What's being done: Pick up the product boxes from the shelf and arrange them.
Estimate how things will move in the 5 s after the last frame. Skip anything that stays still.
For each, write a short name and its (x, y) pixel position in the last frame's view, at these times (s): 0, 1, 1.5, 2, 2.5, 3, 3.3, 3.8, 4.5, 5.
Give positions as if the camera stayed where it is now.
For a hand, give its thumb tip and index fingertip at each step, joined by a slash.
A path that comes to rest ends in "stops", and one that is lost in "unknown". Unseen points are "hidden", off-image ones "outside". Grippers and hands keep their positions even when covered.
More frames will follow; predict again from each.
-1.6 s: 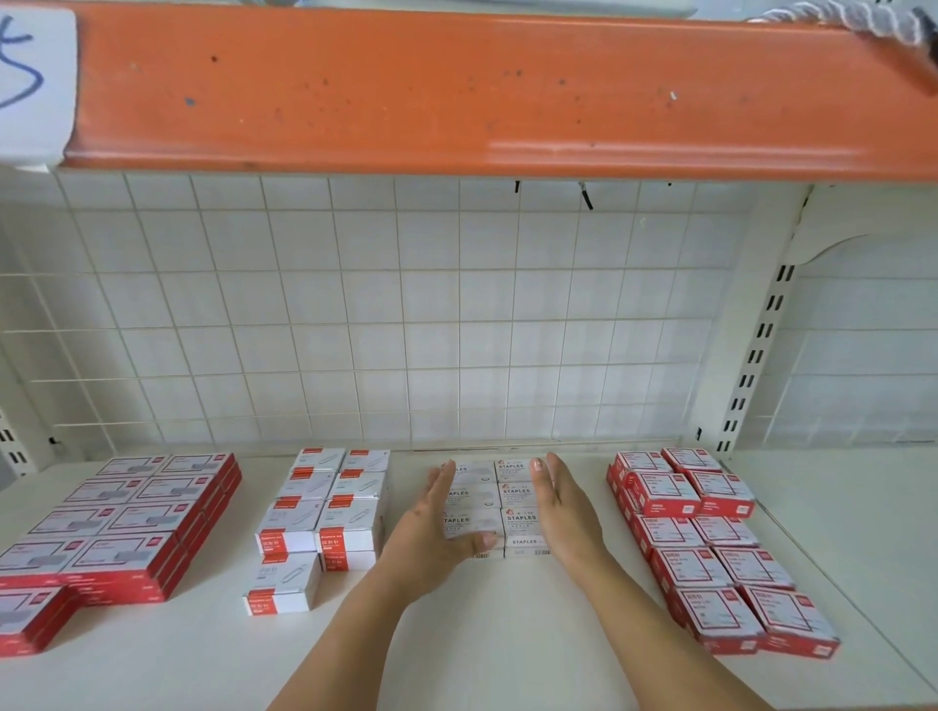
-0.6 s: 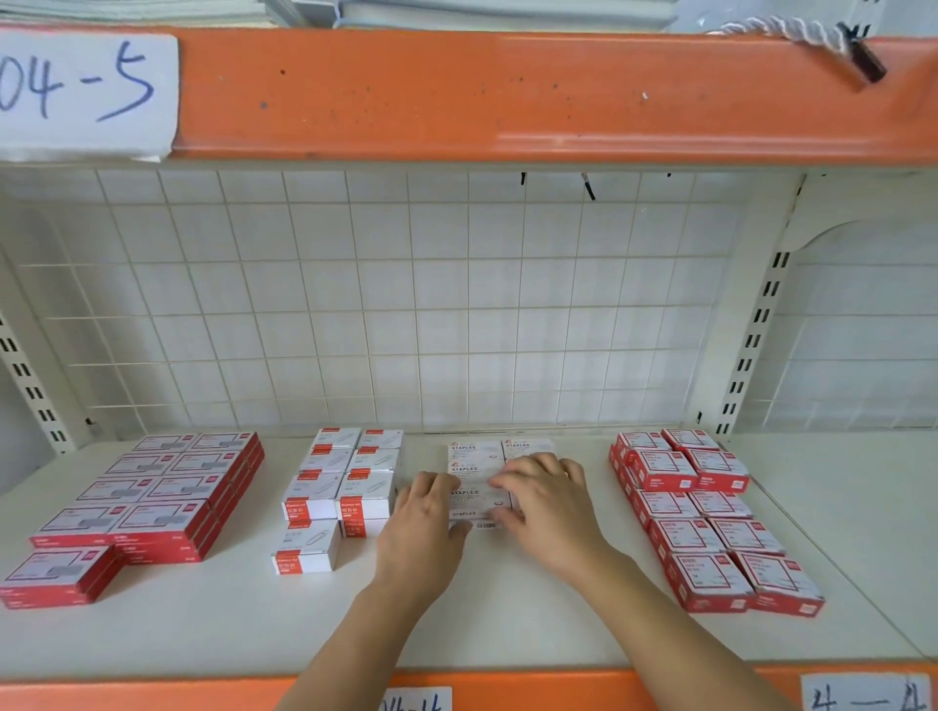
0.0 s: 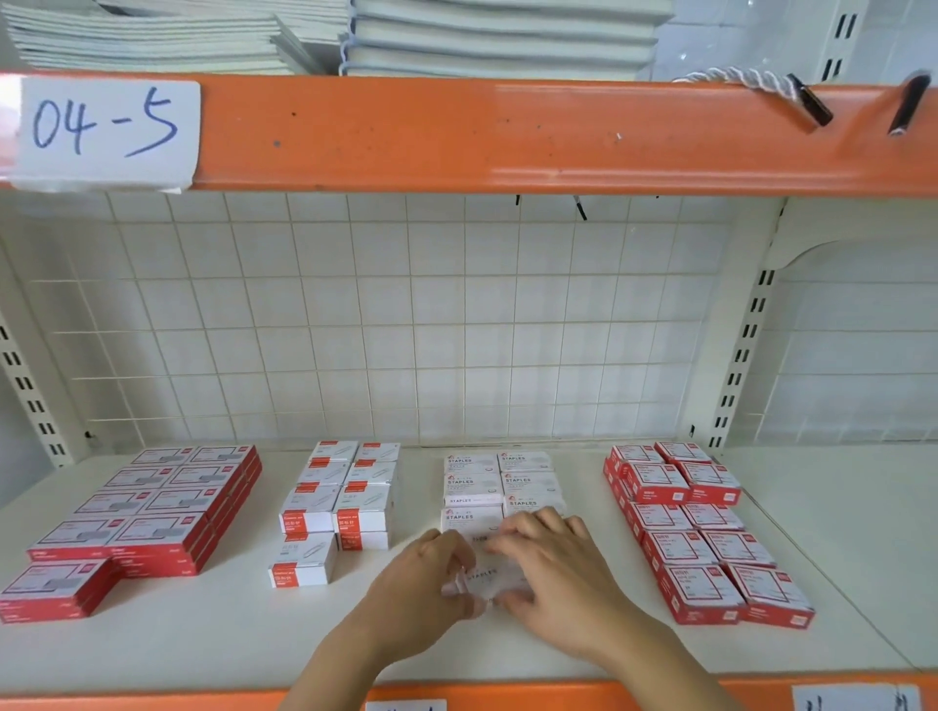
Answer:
white staples box: (491, 578) (513, 612) (521, 611) (520, 613) (478, 564) (478, 515) stops
white staples box: (472, 522) (484, 552) (479, 547) (479, 525) (474, 519) (485, 534) stops
white staples box: (535, 507) (535, 507) (535, 507) (535, 507) (535, 507) (535, 509) (537, 512) (555, 587) stops
left hand: (488, 595)/(478, 561) (463, 513)/(474, 525) (459, 554)/(465, 513) (460, 524)/(468, 496) (439, 494)/(458, 483) (486, 530)/(481, 490) (475, 510)/(479, 480) (474, 513)/(479, 483) stops
right hand: (490, 583)/(472, 537) (513, 583)/(507, 576) (513, 620)/(501, 570) (511, 623)/(486, 577) (472, 577)/(456, 539) (515, 518)/(522, 487) (525, 525)/(533, 483) (538, 532)/(545, 515) (546, 517)/(552, 536) (551, 535)/(554, 508)

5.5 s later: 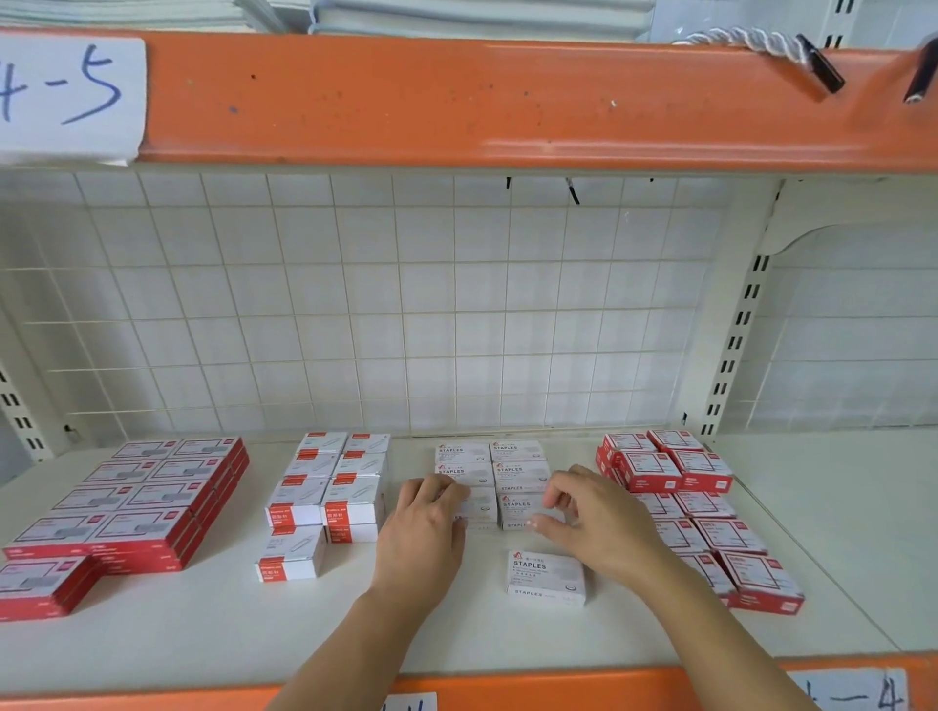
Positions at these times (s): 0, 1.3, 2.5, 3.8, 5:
white staples box: (547, 578) (523, 504) stops
small red and white box: (680, 537) (680, 537) (680, 537) (680, 537) (658, 494)
small red and white box: (730, 537) (730, 537) (730, 537) (730, 537) (706, 493)
left hand: (461, 507)/(471, 475) (445, 425)/(450, 436) (482, 506)/(455, 445) (667, 536)/(659, 494) (668, 497)/(661, 457)
right hand: (522, 522)/(544, 505) (525, 435)/(534, 428) (525, 465)/(543, 435) (750, 495)/(744, 492) (707, 498)/(702, 462)

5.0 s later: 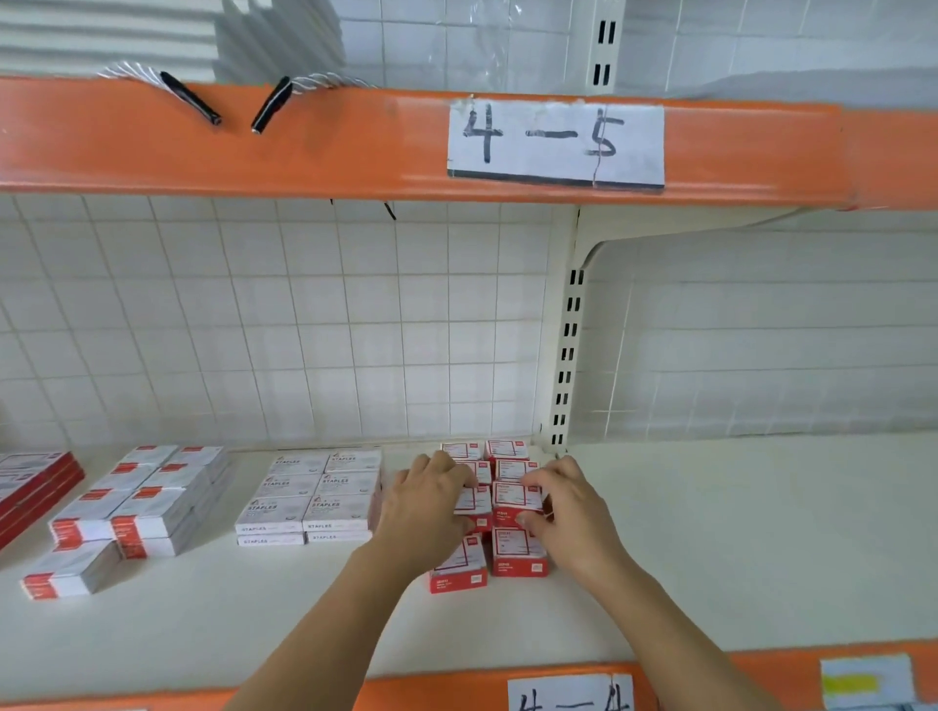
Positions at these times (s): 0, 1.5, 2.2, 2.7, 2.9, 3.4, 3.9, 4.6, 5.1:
small red and white box: (519, 551) (513, 541) (468, 540) (468, 540) (468, 540) (473, 535) (473, 535) (467, 534) (465, 534)
left hand: (476, 507)/(478, 467) (465, 559)/(450, 537) (415, 430)/(451, 441) (428, 431)/(489, 443) (429, 433)/(487, 450) (510, 566)/(467, 440) (507, 564)/(469, 449) (425, 482)/(399, 454) (429, 502)/(448, 504)
right hand: (513, 508)/(518, 471) (520, 557)/(511, 518) (545, 425)/(511, 446) (519, 421)/(483, 448) (522, 421)/(485, 447) (499, 408)/(480, 440) (497, 426)/(482, 450) (531, 487)/(534, 520) (488, 533)/(481, 543)

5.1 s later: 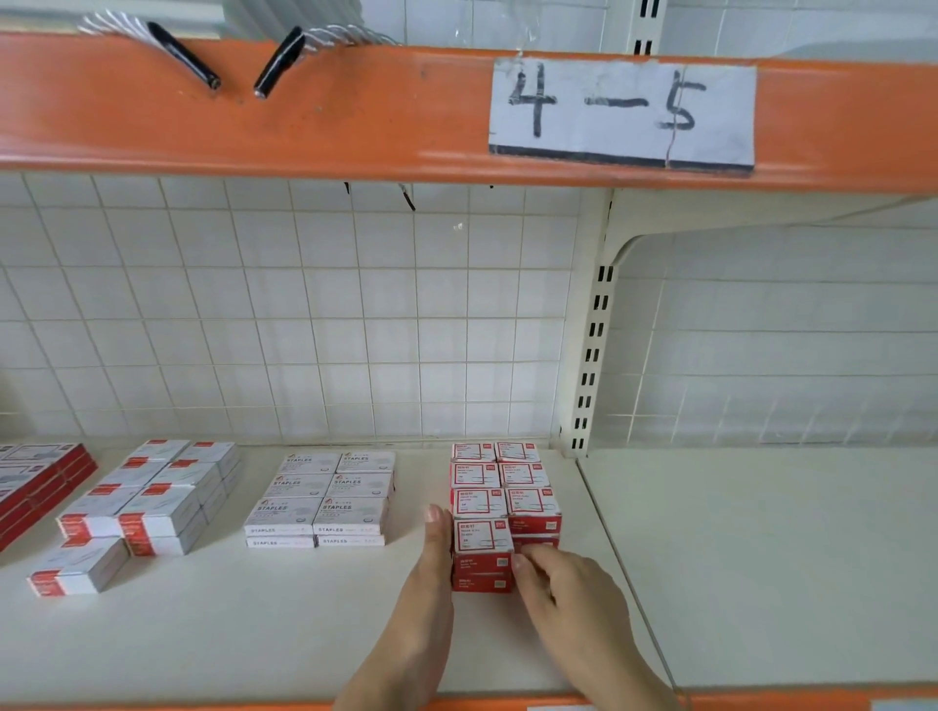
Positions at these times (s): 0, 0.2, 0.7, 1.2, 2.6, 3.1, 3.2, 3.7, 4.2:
left hand: (446, 511)/(466, 513) (440, 506)/(462, 500) (428, 476)/(490, 483) (429, 473)/(496, 481) (467, 471)/(454, 451) (473, 587)/(440, 550) (465, 585)/(443, 557) (464, 578)/(450, 564) (466, 574)/(449, 558)
right hand: (508, 546)/(499, 554) (528, 541)/(518, 553) (561, 475)/(537, 481) (557, 479)/(527, 478) (516, 416)/(517, 418) (483, 585)/(508, 568) (489, 582)/(509, 568) (494, 568)/(506, 558) (497, 564)/(508, 554)

